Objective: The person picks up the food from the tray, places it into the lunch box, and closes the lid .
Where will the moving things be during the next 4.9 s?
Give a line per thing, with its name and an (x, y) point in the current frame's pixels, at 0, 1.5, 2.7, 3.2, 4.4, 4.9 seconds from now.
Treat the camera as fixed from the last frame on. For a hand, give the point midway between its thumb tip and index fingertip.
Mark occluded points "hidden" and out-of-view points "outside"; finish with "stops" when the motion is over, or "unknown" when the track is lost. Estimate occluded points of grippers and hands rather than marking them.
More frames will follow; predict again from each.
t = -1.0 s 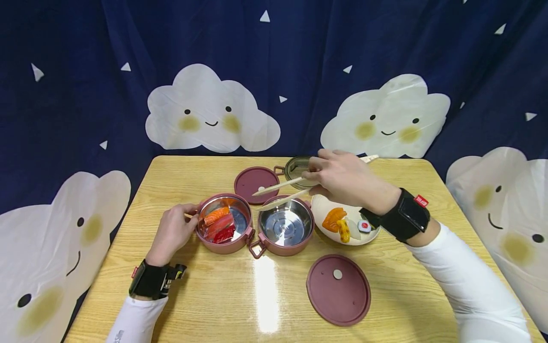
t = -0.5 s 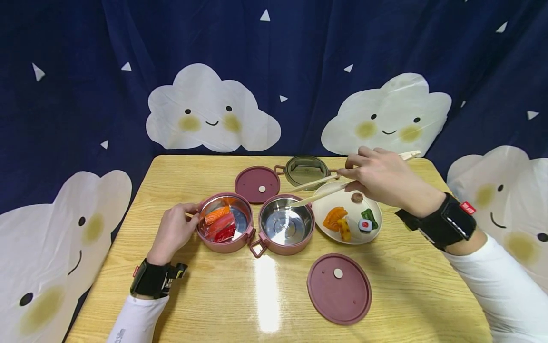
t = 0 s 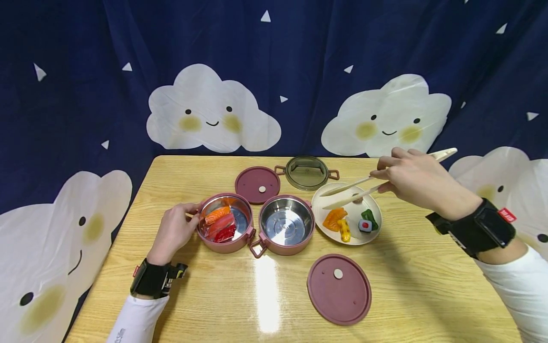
cream tongs: (379, 181) (373, 190) (389, 182) (401, 179) (405, 181) (398, 175)
small round brown food piece: (358, 200) (358, 200) (358, 200) (358, 200) (356, 196) (346, 190)
right hand: (377, 185) (377, 193) (388, 187) (399, 185) (401, 185) (395, 179)

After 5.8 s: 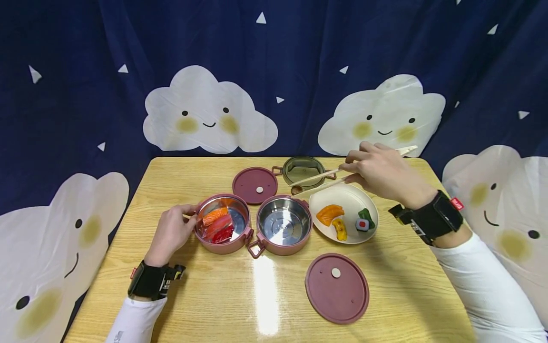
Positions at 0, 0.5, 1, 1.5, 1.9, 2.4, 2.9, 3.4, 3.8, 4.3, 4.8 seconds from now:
cream tongs: (347, 174) (308, 176) (278, 184) (263, 186) (255, 189) (249, 194) (248, 198) (255, 189) (270, 182) (291, 181) (325, 178)
small round brown food piece: (296, 190) (264, 195) (239, 208) (232, 211) (232, 214) (232, 219) hidden hidden hidden hidden hidden
right hand: (347, 176) (310, 177) (283, 184) (270, 184) (262, 185) (256, 189) (252, 189) (263, 183) (275, 186) (296, 183) (326, 181)

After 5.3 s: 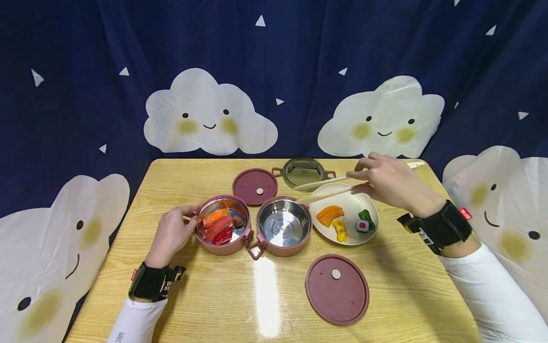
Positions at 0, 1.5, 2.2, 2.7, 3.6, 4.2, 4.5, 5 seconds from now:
cream tongs: (355, 181) (385, 192) (385, 193) (381, 195) (375, 192) (380, 193) stops
left hand: (201, 213) (262, 226) (270, 229) (270, 229) (270, 236) (270, 236) (270, 236) (269, 231)
right hand: (352, 185) (385, 195) (385, 197) (381, 198) (376, 196) (380, 197) stops

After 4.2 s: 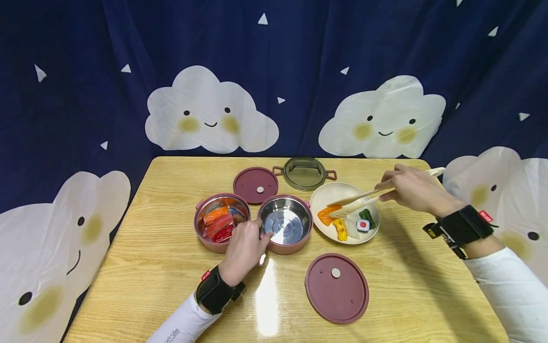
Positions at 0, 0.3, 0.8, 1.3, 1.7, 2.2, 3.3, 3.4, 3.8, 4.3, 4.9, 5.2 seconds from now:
cream tongs: (380, 192) (381, 192) (383, 192) (383, 190) (387, 186) (384, 178) (328, 193) stops
orange salmon sushi: (329, 214) (329, 214) (329, 213) (329, 211) (326, 204) (317, 197) (279, 217) stops
right hand: (381, 197) (382, 197) (383, 196) (384, 194) (386, 189) (384, 181) (332, 193) (330, 193) (325, 196) (323, 197) (323, 197) (326, 193)

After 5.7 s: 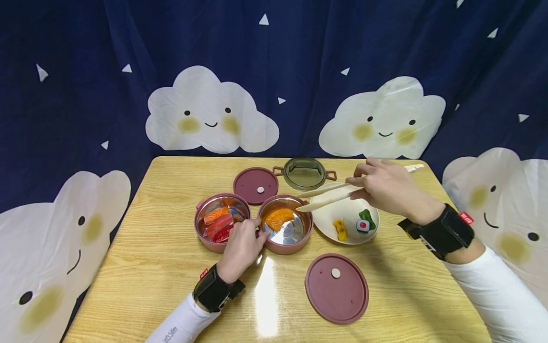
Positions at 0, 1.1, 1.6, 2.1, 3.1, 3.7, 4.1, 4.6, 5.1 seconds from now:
cream tongs: (352, 188) (397, 211) (395, 217) (382, 214) (381, 214) (380, 214) (377, 213) (384, 205) (383, 196)
yellow egg sushi: (340, 230) (340, 230) (340, 230) (333, 229) (332, 228) (331, 225) (331, 223) (331, 214) (324, 204)
right hand: (352, 190) (398, 220) (395, 225) (382, 223) (380, 221) (379, 221) (378, 218) (383, 209) (380, 199)

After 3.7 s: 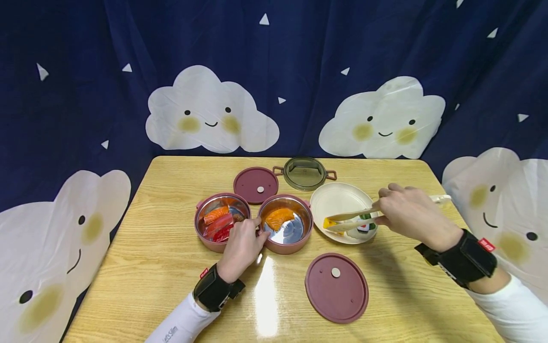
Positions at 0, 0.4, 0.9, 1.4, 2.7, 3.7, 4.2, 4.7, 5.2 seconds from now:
cream tongs: (379, 213) (377, 212) (383, 205) (383, 196) (315, 216) (315, 216) (343, 204) (385, 199) (406, 205)
yellow egg sushi: (331, 225) (331, 223) (331, 213) (324, 204) (277, 232) stops
right hand: (379, 220) (378, 217) (382, 209) (380, 198) (323, 219) (320, 219) (345, 208) (381, 203) (399, 210)

